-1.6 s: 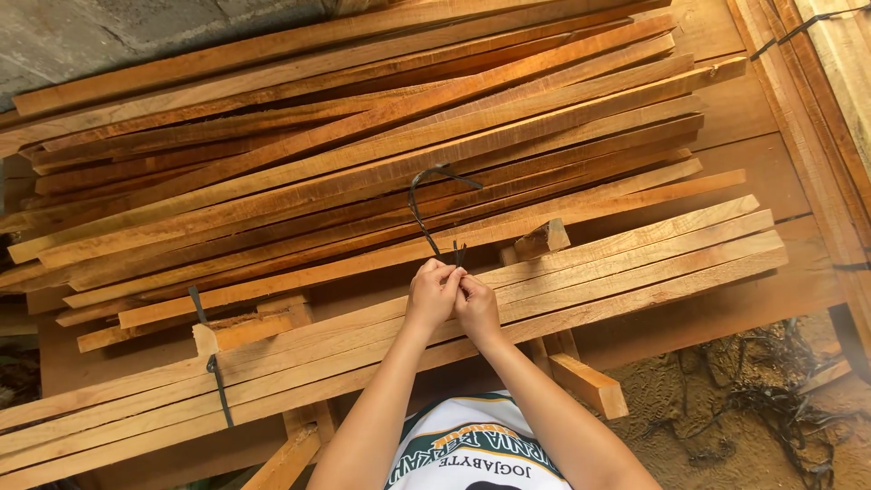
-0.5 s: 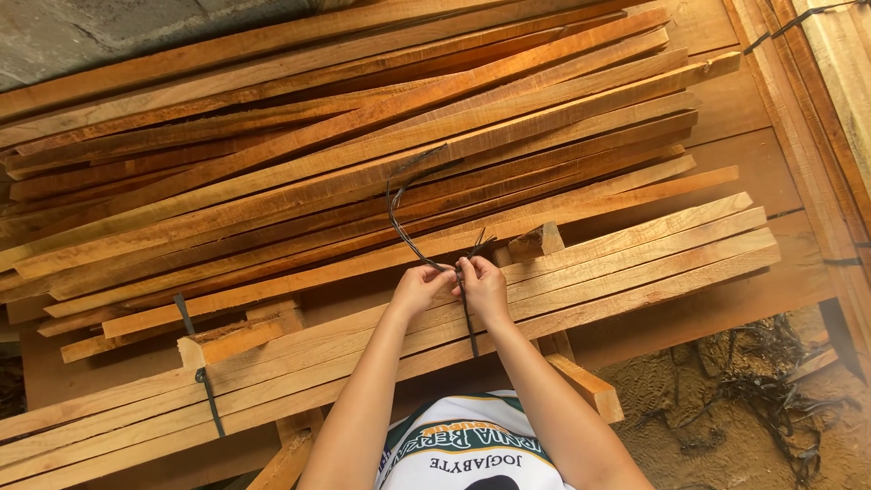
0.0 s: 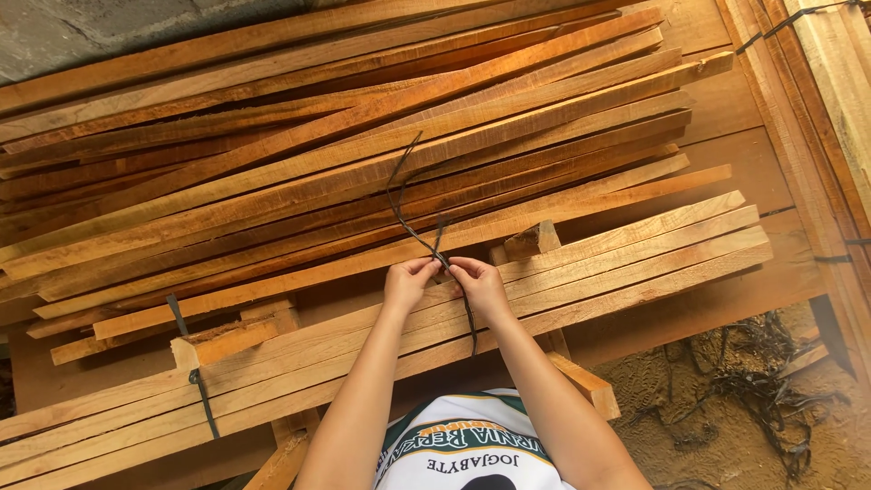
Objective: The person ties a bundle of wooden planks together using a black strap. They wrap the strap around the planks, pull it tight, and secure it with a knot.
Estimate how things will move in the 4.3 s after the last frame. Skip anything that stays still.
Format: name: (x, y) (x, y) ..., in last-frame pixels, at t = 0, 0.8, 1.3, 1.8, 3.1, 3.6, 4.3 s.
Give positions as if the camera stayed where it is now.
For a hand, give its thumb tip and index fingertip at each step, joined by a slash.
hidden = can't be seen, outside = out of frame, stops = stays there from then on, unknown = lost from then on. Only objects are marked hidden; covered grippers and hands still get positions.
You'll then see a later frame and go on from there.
black strap: (444, 261) (464, 222) (463, 216) (445, 245) (449, 266) (453, 250) (420, 231)
left hand: (439, 266)/(436, 261) (430, 218)/(433, 214) (420, 230)/(443, 239) (447, 246)/(450, 252) (451, 248)/(454, 258) (437, 224)/(439, 255) (439, 211)/(449, 248)
right hand: (452, 268)/(450, 260) (452, 211)/(447, 232) (444, 136)/(430, 158) (461, 244)/(476, 235) (450, 296)/(447, 294) (457, 277)/(450, 275) (443, 280)/(438, 292)

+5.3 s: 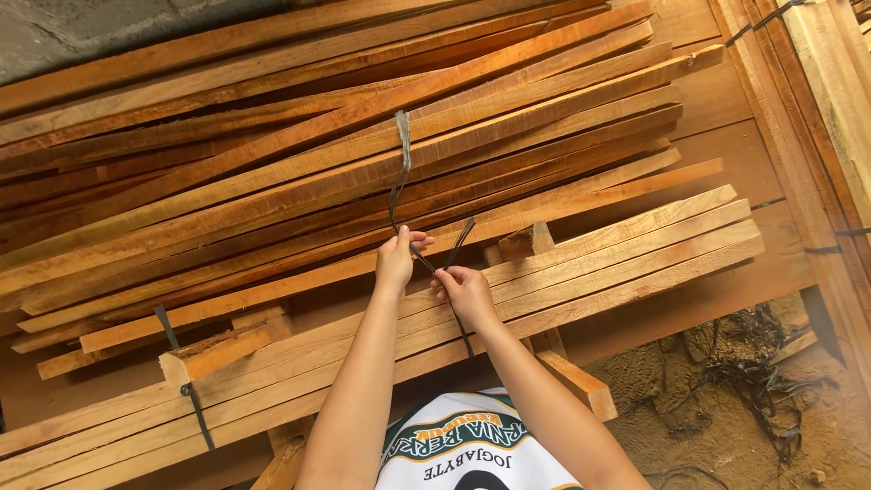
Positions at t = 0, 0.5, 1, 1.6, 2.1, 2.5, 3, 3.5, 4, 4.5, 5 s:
black strap: (429, 265) (438, 265) (435, 267) (430, 266) (434, 274) (434, 263) (439, 282) (443, 287) (447, 262) (442, 285) (444, 284)
left hand: (404, 227)/(425, 237) (439, 261)/(441, 277) (438, 273)/(439, 273) (443, 277)/(441, 275) (439, 271)/(439, 269) (439, 261)/(440, 274) (432, 257)/(431, 261) (424, 255)/(433, 271) (445, 250)/(449, 267) (427, 248)/(439, 259) (423, 300)/(413, 288)
right hand: (437, 273)/(430, 283) (447, 263)/(440, 268) (439, 268)/(454, 264) (454, 282)/(449, 281) (447, 281)/(441, 272) (448, 267)/(438, 267) (446, 319)/(453, 324) (448, 319)/(453, 320) (454, 279)/(449, 295) (443, 310)/(444, 313) (446, 307)/(445, 308)

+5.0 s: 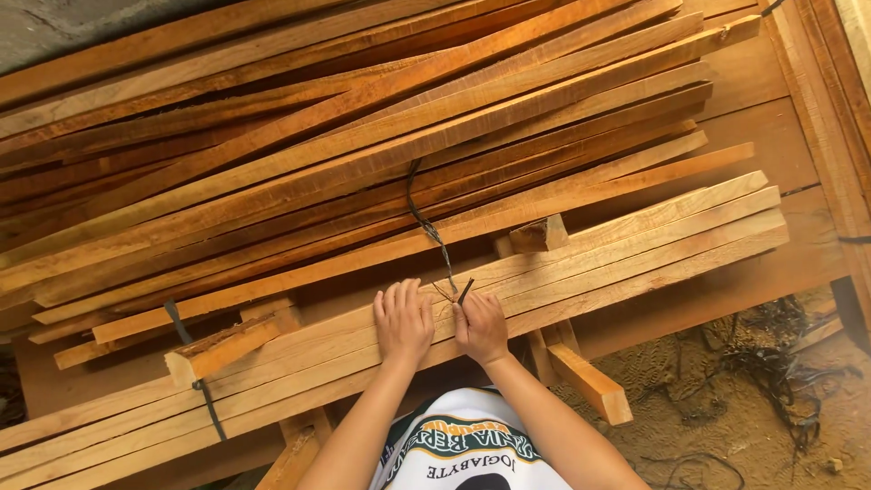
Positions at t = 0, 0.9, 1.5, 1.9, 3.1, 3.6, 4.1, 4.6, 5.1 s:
black strap: (450, 279) (452, 265) (448, 270) (452, 278) (448, 248) (451, 256) (456, 261) (442, 263) (437, 255)
left hand: (429, 295)/(419, 282) (455, 270)/(455, 271) (441, 248)/(450, 259) (438, 249)/(448, 258) (438, 241)/(448, 248) (441, 241)/(450, 249) (436, 245)/(449, 252) (424, 238)/(438, 244) (423, 228)/(434, 235)
right hand: (453, 303)/(451, 304) (446, 301)/(451, 304) (450, 293)/(456, 300) (455, 298)/(456, 307) (446, 228)/(445, 245) (455, 256)/(469, 246) (459, 273)/(456, 274) (454, 268)/(445, 273) (448, 261)/(444, 266)

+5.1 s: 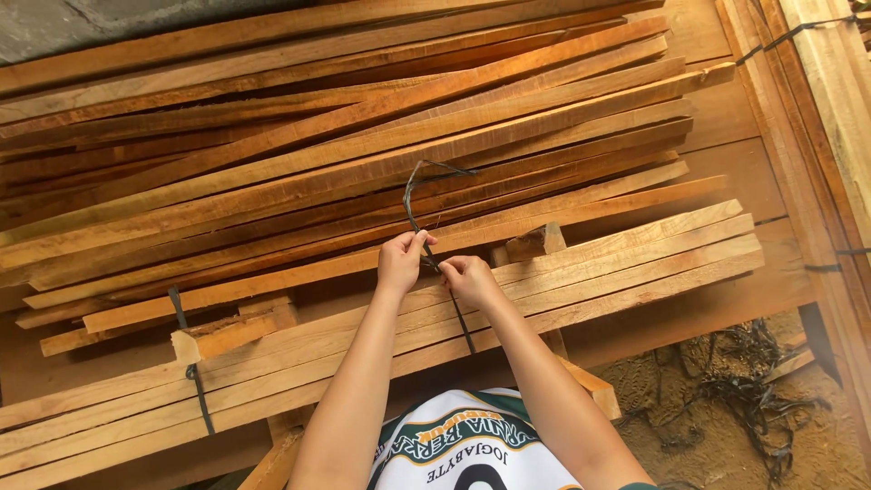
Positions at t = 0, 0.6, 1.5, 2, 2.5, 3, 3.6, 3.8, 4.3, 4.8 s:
black strap: (434, 261) (442, 263) (450, 268) (447, 269) (444, 273) (447, 275) (448, 286) stops
left hand: (422, 235)/(432, 242) (433, 280)/(440, 273) (445, 278)/(444, 274) (445, 277)/(445, 274) (445, 276)/(445, 273) (447, 278)/(447, 276) (430, 282)/(432, 284) (430, 277)/(433, 277) (435, 260)/(433, 265) (433, 257)/(430, 263)
right hand: (444, 268)/(439, 273) (440, 268)/(437, 279) (445, 284)/(441, 269) (456, 277)/(455, 279) (440, 287)/(452, 290) (460, 280)/(457, 279) (469, 306)/(472, 310) (468, 298)/(467, 294) (451, 310)/(450, 306) (454, 304)/(449, 302)

